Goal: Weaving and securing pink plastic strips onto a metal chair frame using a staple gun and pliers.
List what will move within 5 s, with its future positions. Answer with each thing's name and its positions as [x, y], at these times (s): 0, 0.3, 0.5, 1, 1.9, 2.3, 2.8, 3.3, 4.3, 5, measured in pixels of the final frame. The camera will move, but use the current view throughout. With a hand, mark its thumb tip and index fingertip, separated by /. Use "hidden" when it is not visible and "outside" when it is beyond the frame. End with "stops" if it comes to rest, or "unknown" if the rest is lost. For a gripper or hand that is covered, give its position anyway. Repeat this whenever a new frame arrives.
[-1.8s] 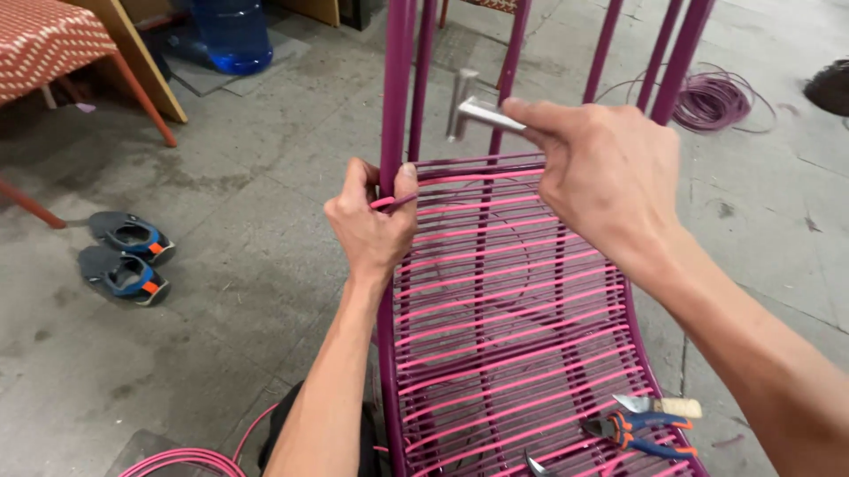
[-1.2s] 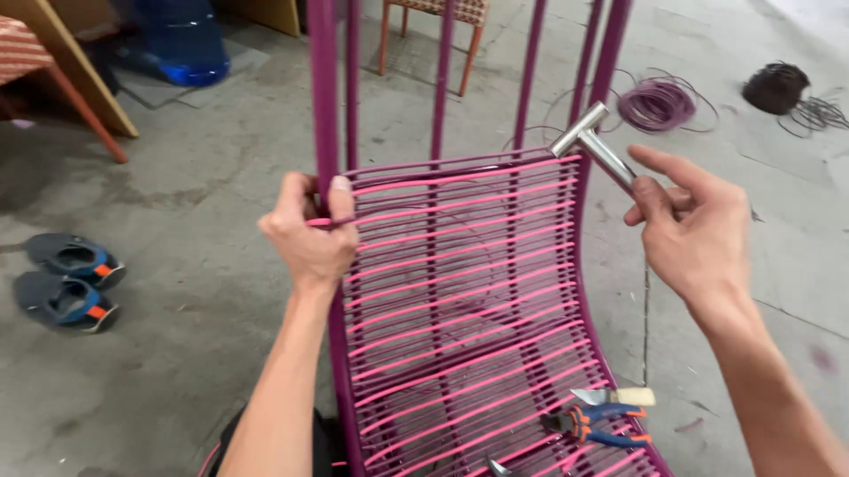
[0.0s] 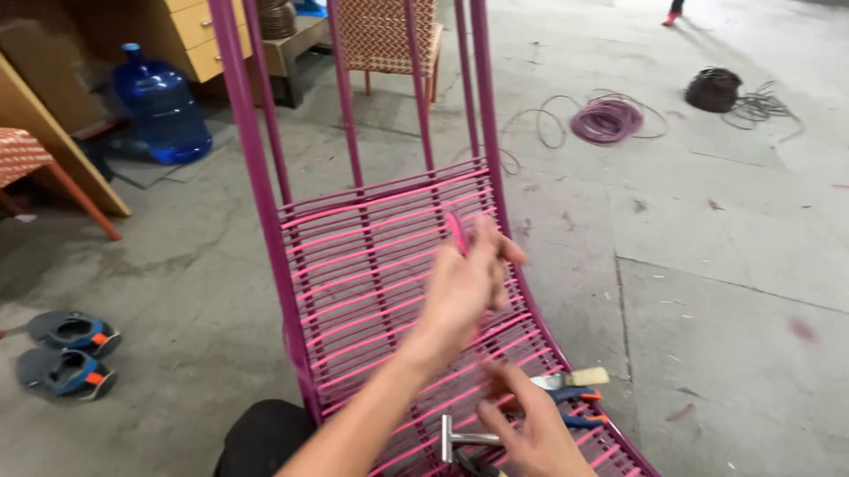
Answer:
pink plastic strip: [458, 236] [517, 348] [500, 358] [469, 295] [376, 194] [381, 165] [359, 171] [360, 265] [339, 231] [469, 234]
purple plastic strip: [435, 358] [485, 389] [484, 372] [403, 317] [264, 224] [279, 217] [236, 214] [230, 213] hidden [352, 335]
left hand: [481, 217]/[514, 261] [503, 239]/[537, 271] [467, 243]/[506, 263] [421, 255]/[444, 282] [281, 203]/[297, 206] [294, 205]/[298, 203] [252, 196]/[261, 205] [243, 192]/[262, 203] [346, 237]/[360, 244] [459, 271]/[465, 252]
right hand: [479, 415]/[479, 373] [504, 382]/[495, 381] [506, 391]/[478, 393] [510, 346]/[496, 353] [476, 189]/[471, 191] [470, 153]/[472, 149] [467, 160]/[457, 155] [478, 277]/[452, 266] unknown

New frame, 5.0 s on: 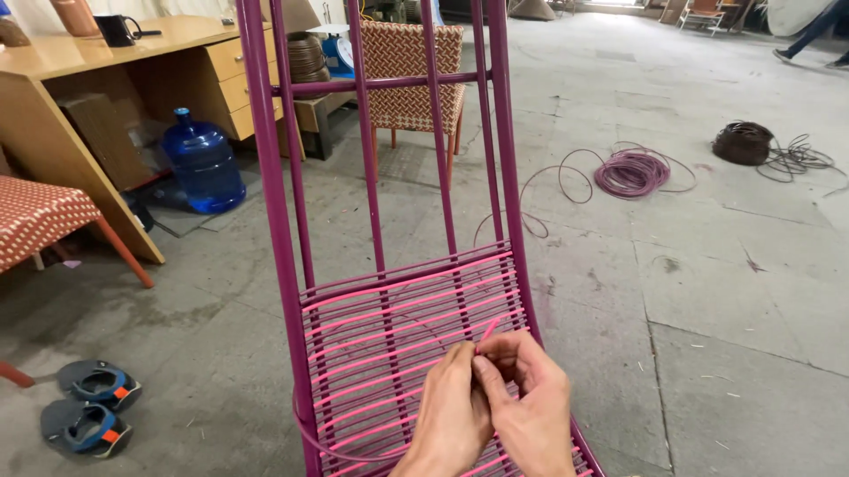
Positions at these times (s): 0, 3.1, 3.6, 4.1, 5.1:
long coiled pink plastic strip: hidden outside [112, 404] [402, 359] [518, 325]
left hand: [475, 378]/[483, 354] outside [210, 408]/[208, 409] [470, 367]/[463, 367] [507, 338]/[503, 318]

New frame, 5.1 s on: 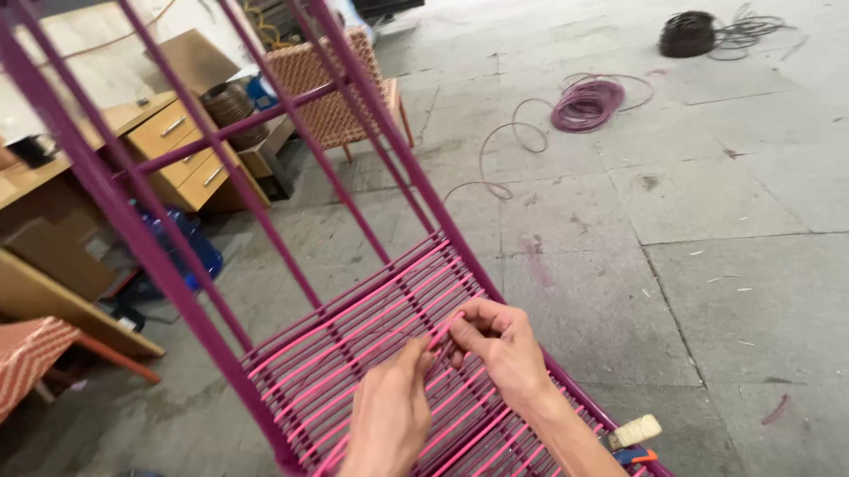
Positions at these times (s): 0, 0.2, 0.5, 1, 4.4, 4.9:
long coiled pink plastic strip: [438, 337] [454, 334] [457, 362] [337, 426] [336, 343] [323, 349]
left hand: [423, 356]/[420, 334] [443, 353]/[447, 353] [443, 382]/[450, 388] [423, 371]/[425, 358] [425, 253]/[428, 227] [418, 243]/[418, 223]
right hand: [450, 323]/[443, 328] [463, 312]/[455, 303] [466, 340]/[458, 347] [468, 355]/[466, 350] unknown

